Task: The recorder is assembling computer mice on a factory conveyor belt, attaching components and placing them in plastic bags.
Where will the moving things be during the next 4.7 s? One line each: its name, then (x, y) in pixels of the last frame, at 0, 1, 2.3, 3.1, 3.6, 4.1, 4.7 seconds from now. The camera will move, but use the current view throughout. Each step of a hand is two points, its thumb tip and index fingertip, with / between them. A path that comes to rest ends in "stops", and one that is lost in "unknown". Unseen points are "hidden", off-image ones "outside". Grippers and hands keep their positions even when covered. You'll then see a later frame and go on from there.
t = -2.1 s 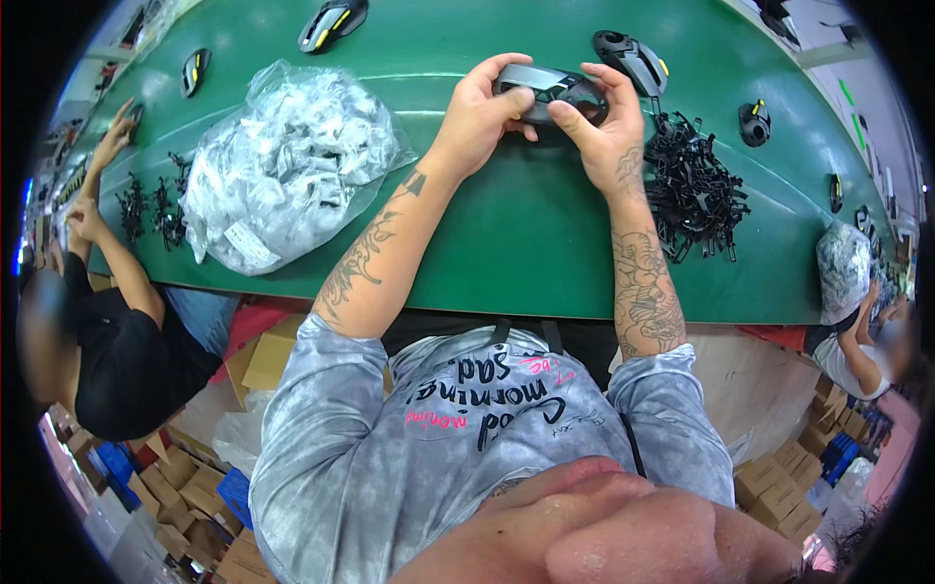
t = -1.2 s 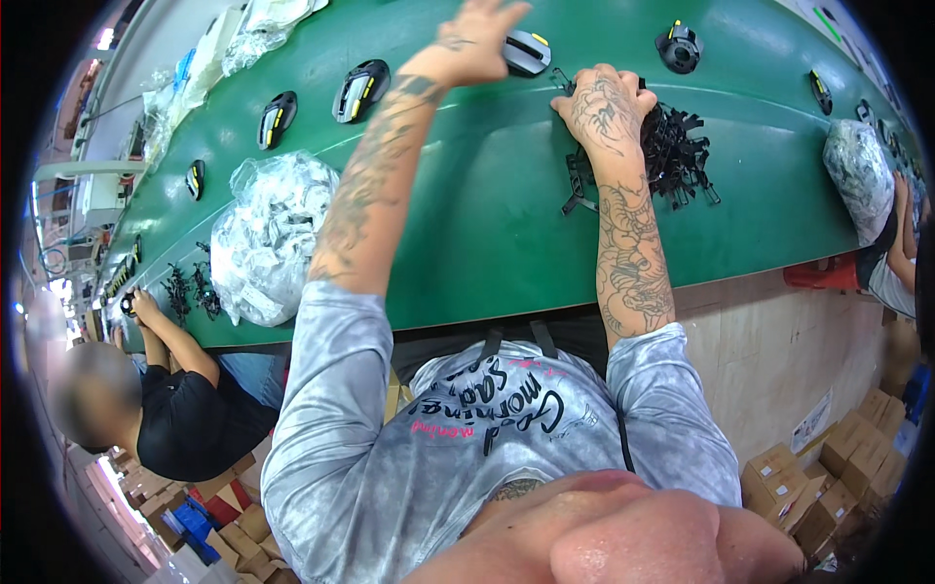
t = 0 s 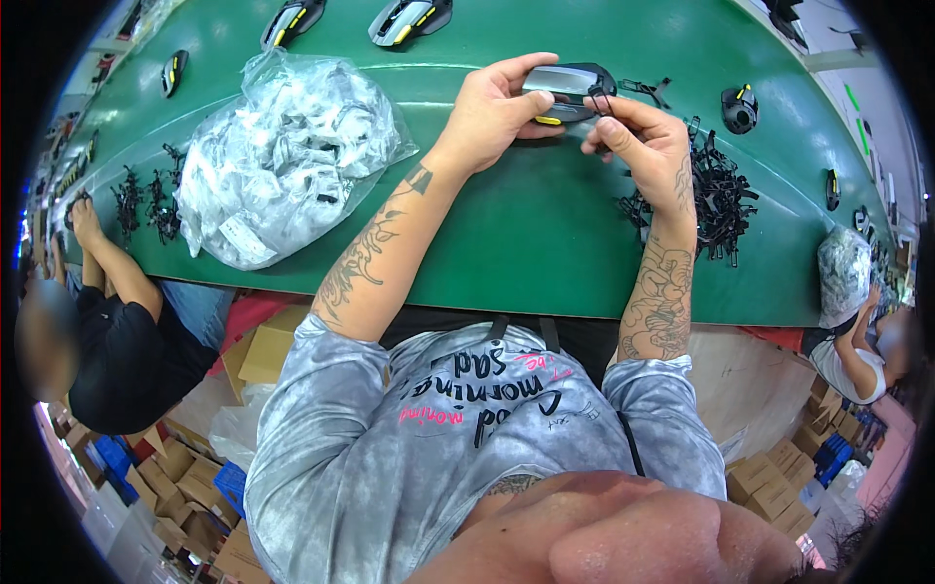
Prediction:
black and silver mouse: (567, 92) (574, 105) (565, 107) (392, 41) stops
black and silver mouse: (739, 108) (739, 108) (739, 108) (692, 95) (704, 60) (543, 63) (575, 75)
black plastic trim piece: (596, 111) (573, 111) hidden hidden hidden hidden hidden
black plastic trim piece: hidden hidden hidden hidden hidden (630, 71) (574, 90)
left hand: (551, 95)/(554, 62) (562, 106)/(565, 72) (550, 131)/(567, 75) (738, 93)/(722, 65) (738, 59)/(724, 24) (515, 49)/(510, 36) (560, 98)/(559, 50)
right hand: (597, 123)/(585, 107) (588, 113)/(644, 79) (594, 96)/(597, 80) (562, 96)/(569, 78) (535, 111)/(540, 89) (622, 77)/(628, 73) (601, 85)/(592, 93)

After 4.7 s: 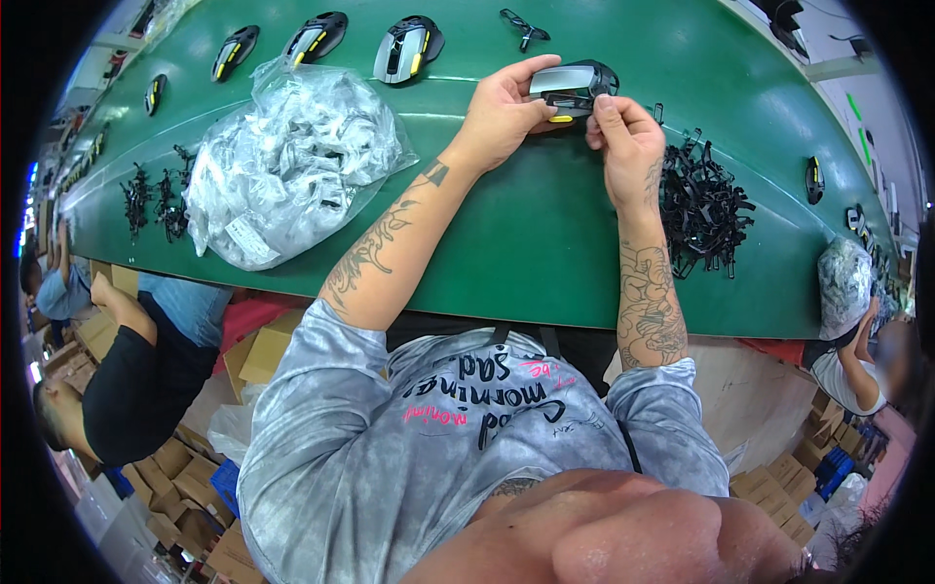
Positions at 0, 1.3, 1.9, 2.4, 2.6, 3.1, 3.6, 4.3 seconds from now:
black and silver mouse: (408, 48) (408, 48) (408, 48) (362, 26) (302, 29) stops
black and silver mouse: (573, 88) (576, 99) (627, 8) stops
black plastic trim piece: (523, 29) (523, 29) (523, 29) (523, 29) (484, 36) (608, 138) (643, 157) (806, 224)
left hand: (559, 110)/(559, 62) (556, 106)/(563, 70) (568, 56)/(543, 45) (385, 40)/(353, 18) (439, 17)/outside (498, 104)/(501, 91) (517, 111)/(524, 94) (570, 120)/(578, 118)
right hand: (598, 97)/(590, 105) (588, 110)/(619, 71) (630, 97)/(654, 83) (611, 95)/(619, 88) (622, 98)/(626, 94) (524, 125)/(543, 102) (549, 118)/(547, 107) (796, 221)/(800, 211)

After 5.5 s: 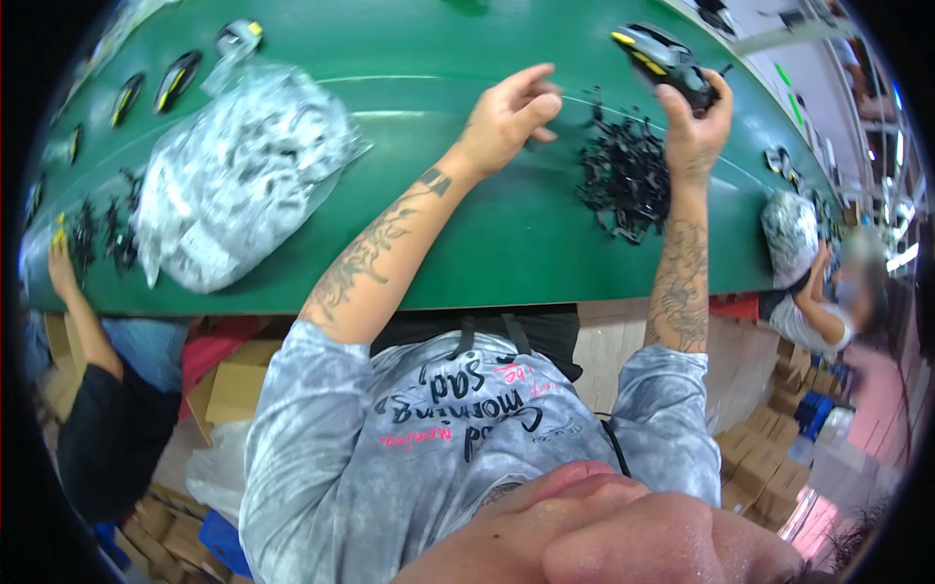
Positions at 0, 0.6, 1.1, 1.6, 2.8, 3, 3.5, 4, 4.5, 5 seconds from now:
black and silver mouse: (665, 67) (499, 65) (518, 70) (518, 68) (457, 89) (432, 69) (435, 49) stops
black plastic trim piece: (723, 72) (526, 65) (527, 68) (514, 77) hidden hidden hidden hidden hidden hidden
small clear plastic bag: hidden hidden hidden hidden hidden hidden (336, 94) (499, 52) (515, 71) (499, 90)
black plastic trim piece: hidden hidden hidden hidden hidden hidden hidden (508, 49) (519, 67) (509, 63)
left hand: (559, 103)/(558, 97) (484, 67)/(488, 38) (503, 82)/(501, 47) (497, 76)/(502, 47) (456, 55)/(450, 51) (443, 43)/(444, 45) (479, 42)/(479, 43) (441, 30)/(489, 31) (487, 59)/(490, 60) (465, 45)/(473, 65)
right hand: (659, 86)/(694, 71) (537, 69)/(530, 62) (547, 60)/(545, 69) (519, 70)/(558, 48) (495, 110)/(501, 66) (521, 73)/(526, 44) (337, 87)/(332, 74) (519, 55)/(520, 65) (565, 95)/(566, 89) (523, 106)/(519, 82)

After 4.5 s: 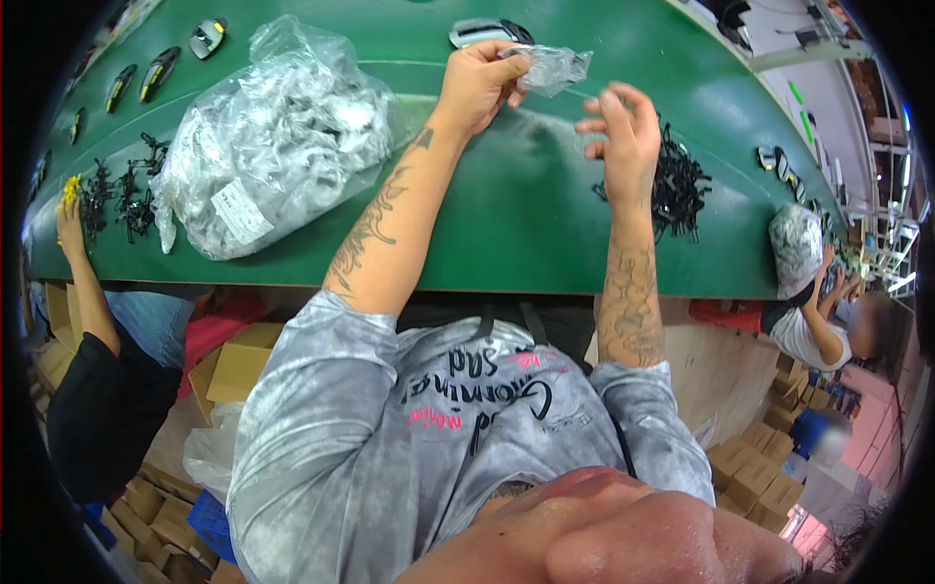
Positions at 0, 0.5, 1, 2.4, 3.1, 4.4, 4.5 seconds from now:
small clear plastic bag: (551, 69) (535, 85) (540, 121) (688, 140) (510, 68) (516, 118) (510, 107)
black plastic trim piece: (552, 66) (542, 61) (563, 104) (595, 136) (595, 136) hidden hidden
small clear plastic bag: hidden hidden hidden hidden (337, 103) (557, 64) (542, 62)
left hand: (526, 55)/(528, 56) (505, 39)/(511, 60) (536, 55)/(543, 62) (535, 48)/(548, 61) (525, 53)/(536, 47) (536, 60)/(538, 85) (523, 50)/(529, 73)
right hand: (598, 94)/(597, 89) (557, 102)/(552, 79) (561, 107)/(558, 101) (705, 144)/(701, 133) (356, 118)/(354, 92) (564, 69)/(567, 66) (561, 71)/(557, 75)

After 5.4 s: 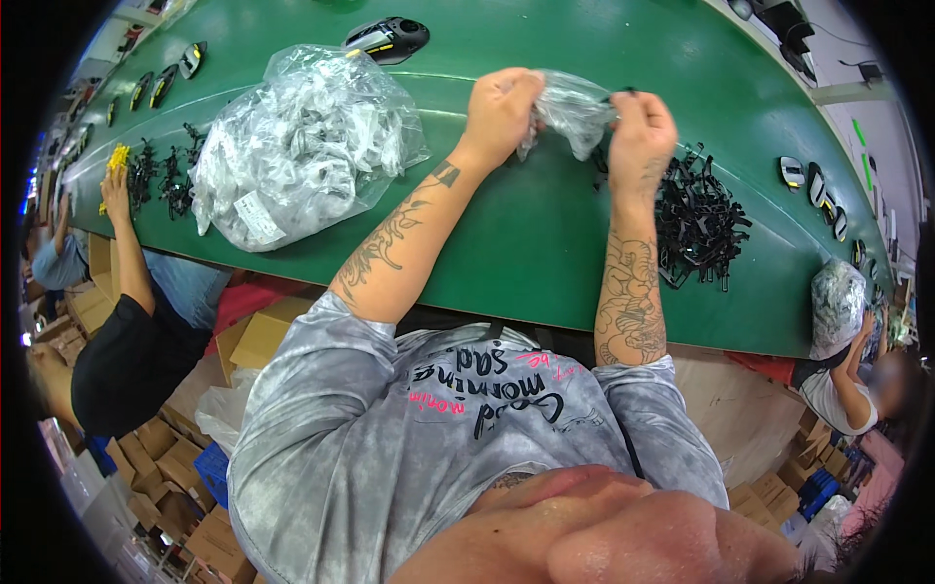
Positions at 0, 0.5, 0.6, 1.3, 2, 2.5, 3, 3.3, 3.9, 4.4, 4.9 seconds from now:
small clear plastic bag: (526, 139) (538, 121) (543, 116) (559, 114) (535, 137) (542, 149) (532, 157) (540, 150) (543, 143) (561, 146) (541, 107)
small clear plastic bag: (573, 109) (531, 89) hidden hidden hidden hidden hidden hidden hidden hidden hidden
black plastic trim piece: (619, 96) (646, 95) (616, 142) (637, 140) hidden hidden hidden hidden hidden hidden hidden
small clear plastic bag: hidden hidden hidden (340, 117) (592, 106) (579, 124) (582, 114) (572, 103) (572, 93) (579, 124) hidden
black plastic trim piece: hidden hidden hidden hidden hidden hidden (578, 90) (584, 108) (599, 108) (605, 142) (637, 177)
left hand: (546, 80)/(543, 102) (550, 88)/(549, 82) (557, 77)/(558, 75) (562, 68)/(569, 65) (558, 75)/(566, 92) (568, 86)/(565, 107) (556, 91)/(562, 103) (555, 84)/(568, 84) (557, 74)/(559, 89) (570, 90)/(576, 96) (545, 49)/(546, 50)
right hand: (615, 93)/(611, 99) (679, 98)/(673, 102) (638, 110)/(648, 117) (337, 118)/(342, 107) (621, 71)/(620, 76) (584, 105)/(593, 87) (679, 104)/(676, 108) (590, 126)/(596, 122) (596, 118)/(601, 134) (607, 142)/(629, 161) (661, 177)/(679, 201)

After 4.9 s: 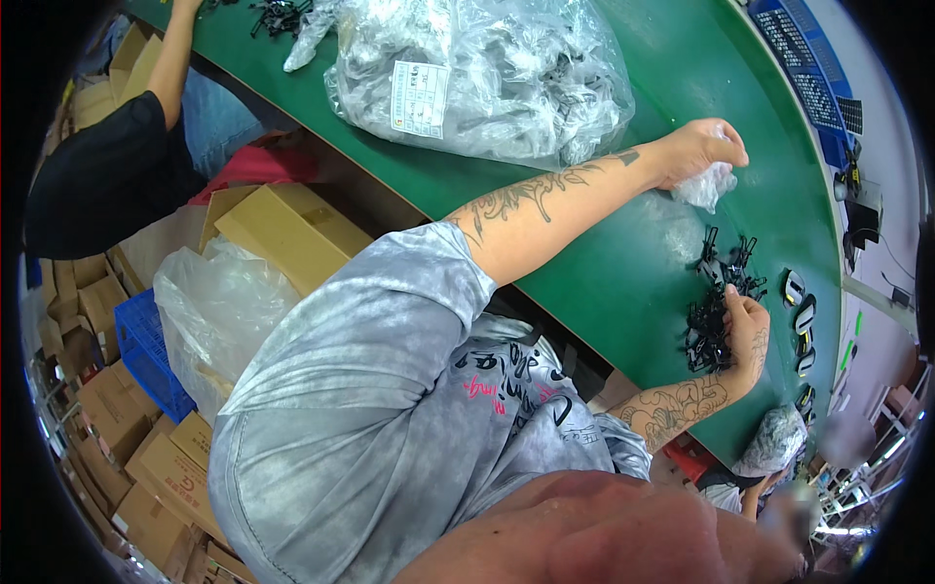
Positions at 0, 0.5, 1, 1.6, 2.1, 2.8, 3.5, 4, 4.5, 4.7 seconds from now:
small clear plastic bag: (703, 185) (711, 194) (691, 210) (689, 207) (675, 229) (690, 236) (684, 203) (669, 239) (676, 228) (676, 222)
small clear plastic bag: hidden (581, 99) (773, 185) (735, 173) (734, 225) (742, 226) (740, 195) (725, 206) (722, 206) (715, 193)
black plastic trim piece: hidden hidden (775, 188) (732, 172) (743, 225) (761, 239) (751, 214) (750, 217) (753, 252) hidden
left hand: (740, 153)/(735, 150) (739, 168)/(739, 174) (744, 206)/(748, 204) (731, 182)/(727, 189) (718, 231)/(716, 223) (736, 199)/(730, 210) (732, 181)/(741, 172) (714, 227)/(721, 226) (734, 201)/(713, 218) (704, 209)/(718, 200)
right hand: (735, 287)/(734, 311) (588, 113)/(598, 106) (782, 217)/(779, 219) (722, 212)/(722, 202) (755, 223)/(745, 219) (770, 242)/(765, 249) (770, 237)/(765, 235) (766, 230)/(764, 225) (757, 261)/(755, 274) (710, 240)/(719, 241)

